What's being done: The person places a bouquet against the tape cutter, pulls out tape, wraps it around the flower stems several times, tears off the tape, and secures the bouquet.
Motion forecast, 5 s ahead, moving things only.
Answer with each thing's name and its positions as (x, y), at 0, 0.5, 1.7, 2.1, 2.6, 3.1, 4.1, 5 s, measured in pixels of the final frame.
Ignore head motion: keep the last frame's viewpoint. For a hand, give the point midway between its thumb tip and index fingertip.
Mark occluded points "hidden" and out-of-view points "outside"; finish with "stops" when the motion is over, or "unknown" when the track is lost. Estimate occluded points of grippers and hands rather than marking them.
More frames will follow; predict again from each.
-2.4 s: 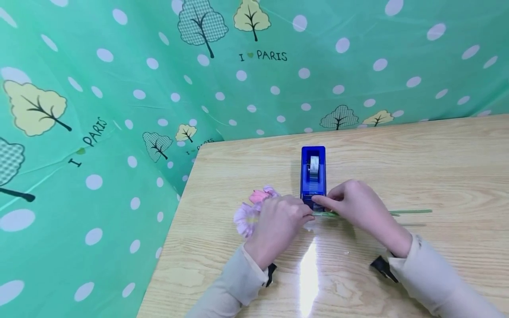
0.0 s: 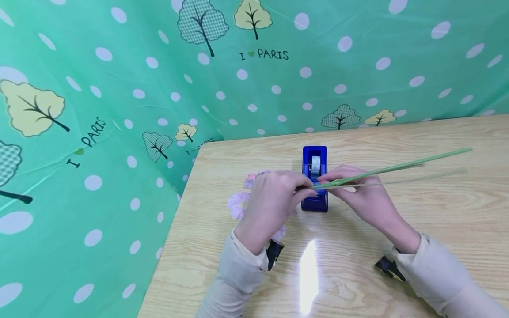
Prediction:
bouquet of pink and purple flowers: (317, 187) (313, 192) (312, 177) (312, 178) (311, 180) (310, 179) (312, 181) (315, 184)
left hand: (313, 191) (314, 195) (306, 181) (306, 181) (306, 183) (304, 182) (305, 183) (308, 188)
right hand: (322, 185) (322, 184) (315, 191) (314, 191) (313, 193) (312, 193) (314, 192) (318, 187)

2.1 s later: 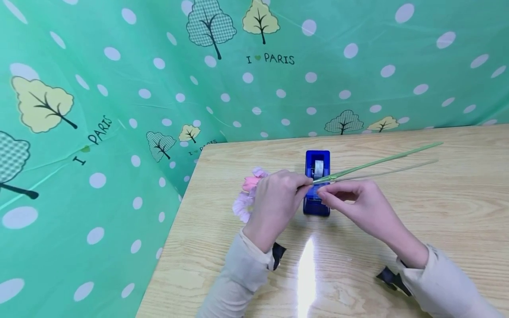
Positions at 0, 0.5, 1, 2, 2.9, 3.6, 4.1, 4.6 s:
bouquet of pink and purple flowers: (316, 182) (315, 184) (314, 183) (316, 185) (318, 187) (322, 190) (326, 191) (329, 193)
left hand: (310, 185) (309, 187) (308, 186) (309, 187) (311, 192) (316, 193) (321, 193) (321, 194)
right hand: (317, 195) (317, 197) (315, 197) (317, 196) (321, 191) (326, 191) (328, 191) (330, 195)

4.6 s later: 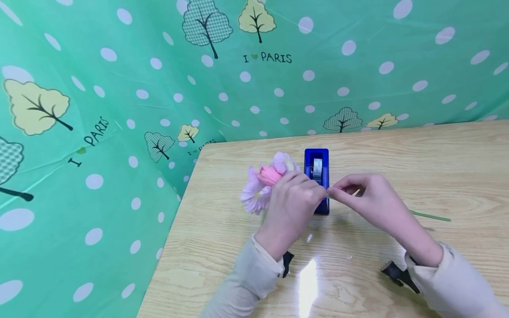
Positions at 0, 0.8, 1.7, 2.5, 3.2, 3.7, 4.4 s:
bouquet of pink and purple flowers: (327, 192) (323, 191) (323, 191) (326, 177) (327, 175) (336, 171) (340, 173)
left hand: (319, 193) (308, 190) (312, 177) (330, 190) (340, 211) (339, 208) (347, 213)
right hand: (329, 193) (328, 193) (324, 200) (329, 184) (328, 183) (332, 181) (339, 182)

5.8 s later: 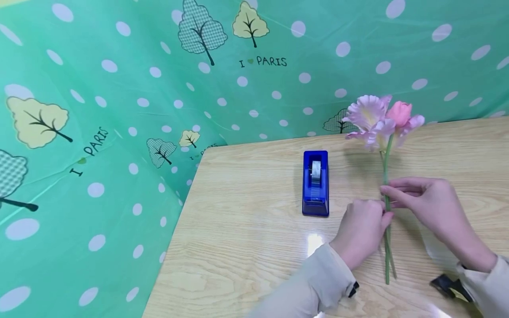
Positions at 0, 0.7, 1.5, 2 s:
bouquet of pink and purple flowers: (386, 179) (404, 183) (425, 190) (424, 192)
left hand: (391, 219) (413, 220) (439, 227) (441, 232)
right hand: (386, 189) (403, 190) (425, 199) (426, 203)

